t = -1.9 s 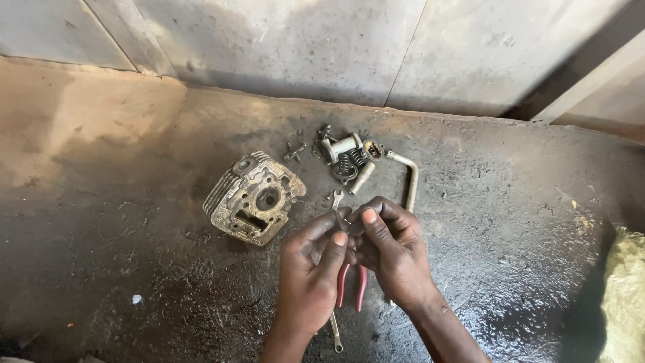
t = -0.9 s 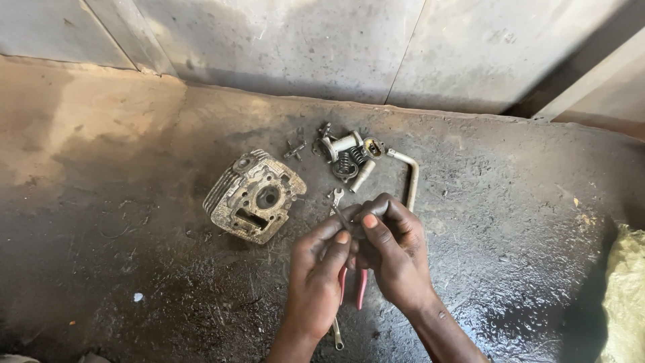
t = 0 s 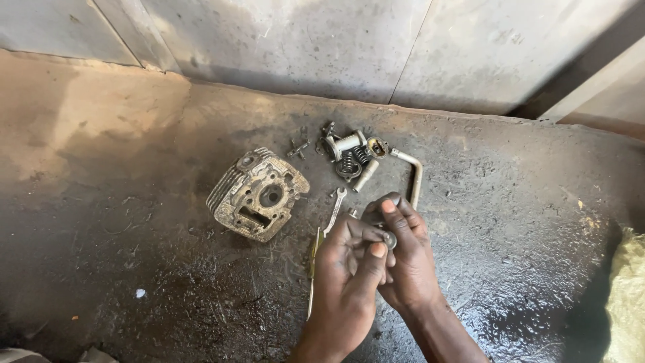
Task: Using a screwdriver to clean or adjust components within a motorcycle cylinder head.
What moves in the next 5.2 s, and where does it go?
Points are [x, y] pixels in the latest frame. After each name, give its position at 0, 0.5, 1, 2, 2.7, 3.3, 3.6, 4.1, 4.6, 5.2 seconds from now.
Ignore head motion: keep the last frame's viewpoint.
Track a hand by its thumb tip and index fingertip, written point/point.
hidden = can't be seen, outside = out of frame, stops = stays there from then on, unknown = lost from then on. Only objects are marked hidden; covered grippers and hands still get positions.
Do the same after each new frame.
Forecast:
thin metal engine valve: [379, 236] [364, 215] [363, 230] [365, 232] [369, 233] [376, 233] [366, 225] [380, 233] [388, 232] [380, 235]
small dark piece of sandpaper: [374, 216] [373, 227] [376, 226] [378, 229] [388, 219] [383, 217] [376, 216] [390, 215] stops
left hand: [384, 246]/[385, 247] [363, 234]/[366, 224] [365, 239]/[372, 233] [361, 240]/[367, 226] [374, 238]/[384, 230] [371, 240]/[375, 225] [369, 236]/[373, 226] [382, 242]/[383, 235] [386, 247]/[382, 240] [384, 252]/[372, 241]
right hand: [384, 206]/[379, 214] [381, 217]/[376, 229] [383, 216]/[380, 236] [387, 216]/[385, 246] [405, 203]/[391, 243] [396, 201]/[389, 243] [391, 201]/[382, 241] [411, 200]/[403, 240] [408, 207]/[402, 243] [400, 211]/[387, 242]

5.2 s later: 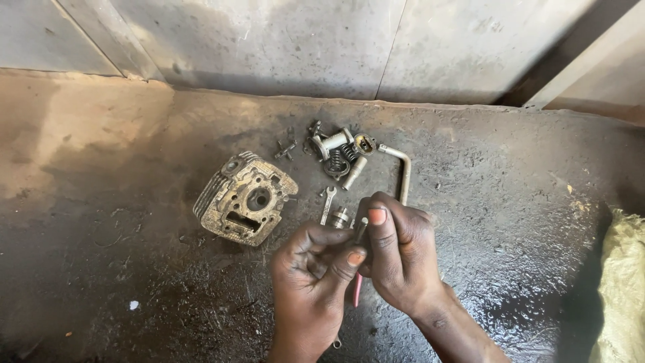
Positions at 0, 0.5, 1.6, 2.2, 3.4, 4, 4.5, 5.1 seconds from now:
thin metal engine valve: [360, 234] [359, 250] [376, 262] [360, 247] [371, 265] [350, 240] [358, 252] [367, 259]
small dark piece of sandpaper: [364, 210] [369, 216] [371, 229] [370, 221] [369, 235] [362, 221] [364, 220] [363, 225]
left hand: [364, 251]/[353, 241] [364, 254]/[360, 240] [371, 255]/[374, 246] [363, 251]/[358, 229] [365, 265]/[371, 243] [352, 242]/[358, 223] [353, 247]/[356, 229] [356, 249]/[364, 237]
right hand: [375, 209]/[367, 241] [386, 203]/[373, 241] [378, 207]/[390, 245] [383, 200]/[375, 244] [363, 204]/[373, 259] [369, 199]/[365, 246] [378, 197]/[374, 246] [369, 197]/[380, 250]

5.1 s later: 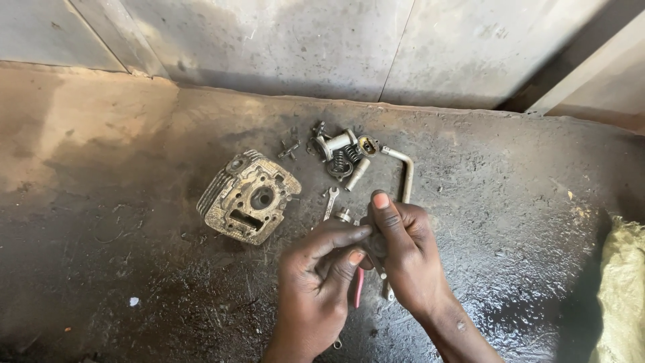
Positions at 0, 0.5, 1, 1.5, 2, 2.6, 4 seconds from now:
thin metal engine valve: [374, 258] [358, 264] [362, 257] [361, 259] [358, 261] [375, 265] [381, 272]
small dark piece of sandpaper: [370, 225] [371, 216] [370, 235] [371, 237] [372, 229] [374, 237] [369, 234]
left hand: [363, 248]/[371, 236] [358, 245]/[372, 232] [357, 245]/[370, 233] [361, 250]/[370, 237] [360, 244]/[368, 238] [358, 244]/[369, 243] [360, 243]/[370, 252]
right hand: [376, 197]/[387, 250] [383, 202]/[383, 248] [372, 205]/[384, 252] [377, 199]/[372, 248] [377, 209]/[383, 252] [386, 207]/[378, 253] [374, 210]/[385, 266]

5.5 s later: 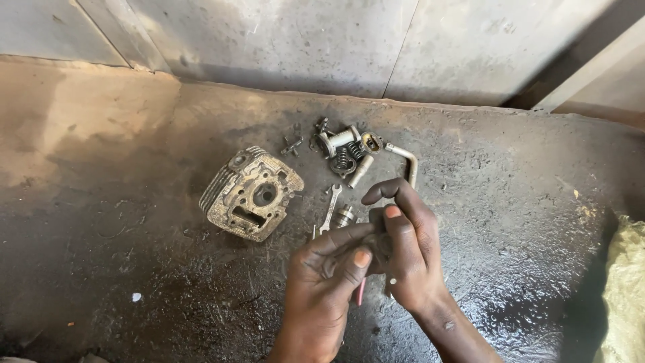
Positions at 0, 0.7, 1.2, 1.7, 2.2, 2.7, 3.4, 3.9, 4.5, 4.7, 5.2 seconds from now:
thin metal engine valve: [383, 262] [375, 251] [380, 268] [385, 278] [351, 261] [374, 244] [364, 243] [363, 247] [387, 268] [393, 273] [383, 257]
small dark piece of sandpaper: [378, 222] [377, 222] [375, 224] [369, 222] [378, 218] [386, 214] [388, 215] [389, 214] [383, 222] stops
left hand: [373, 253]/[379, 226] [366, 248]/[376, 232] [363, 246]/[374, 241] [381, 253]/[381, 269] [359, 238]/[371, 236] [379, 253]/[380, 231] [369, 251]/[378, 220] [373, 248]/[379, 222] [376, 258]/[386, 240] [375, 264]/[391, 245] [382, 264]/[381, 247]
right hand: [390, 204]/[366, 209] [388, 206]/[365, 208] [389, 213]/[362, 219] [378, 205]/[351, 189] [382, 217]/[368, 191] [396, 201]/[380, 189] [395, 212]/[376, 190] [398, 206]/[380, 190] [393, 214]/[367, 199] [390, 217]/[363, 192] [396, 207]/[371, 186]

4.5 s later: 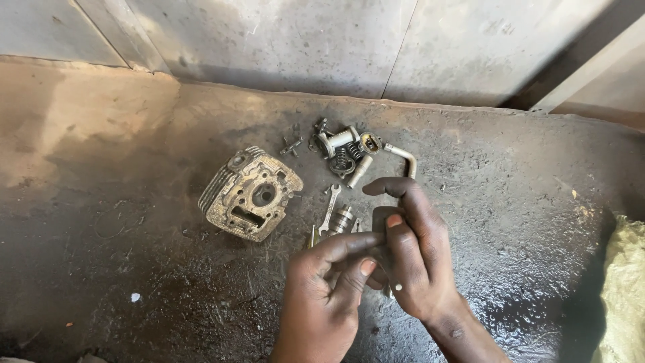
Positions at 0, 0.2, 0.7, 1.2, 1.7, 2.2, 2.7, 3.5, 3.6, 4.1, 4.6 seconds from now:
thin metal engine valve: [386, 267] [392, 272] [382, 256] [382, 261] [399, 276] [385, 265] [399, 274] [400, 291] [397, 287] [361, 245] [369, 246]
small dark piece of sandpaper: [382, 221] [378, 223] [381, 219] [384, 218] [379, 221] [379, 221] [388, 217] [374, 232] [371, 231] [375, 221] [383, 216]
left hand: [375, 257]/[385, 240] [374, 263]/[390, 244] [381, 263]/[380, 247] [375, 254]/[380, 234] [376, 262]/[383, 246] [382, 265]/[383, 241] [377, 258]/[379, 242] [387, 274]/[390, 275] [384, 273]/[388, 271] [366, 253]/[373, 218] [374, 253]/[372, 238]
right hand: [392, 213]/[366, 198] [389, 216]/[362, 192] [395, 206]/[370, 185] [395, 209]/[373, 189] [389, 212]/[362, 197] [393, 212]/[368, 194] [399, 208]/[376, 189] [381, 222]/[354, 212] [377, 220]/[352, 212] [382, 216]/[364, 193] [391, 209]/[374, 191]

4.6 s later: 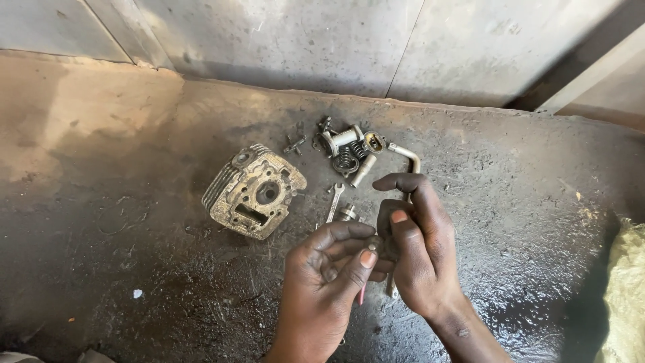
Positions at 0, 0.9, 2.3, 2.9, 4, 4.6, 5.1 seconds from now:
thin metal engine valve: [373, 245] [389, 259] [391, 249] [339, 237] hidden [312, 219] [298, 220]
thin metal engine valve: hidden hidden hidden [373, 236] hidden hidden [333, 195]
small dark piece of sandpaper: [388, 215] [378, 221] [378, 226] hidden hidden hidden hidden
left hand: [378, 252]/[376, 237] [380, 262]/[380, 251] [393, 262]/[393, 247] [336, 229]/[352, 237] [295, 195]/[322, 179] [298, 193]/[326, 183] [280, 193]/[305, 180]
right hand: [396, 208]/[379, 190] [385, 213]/[357, 202] [385, 208]/[364, 212] [351, 238]/[342, 233] [323, 242]/[317, 236] [328, 226]/[332, 230] [331, 212]/[329, 188]

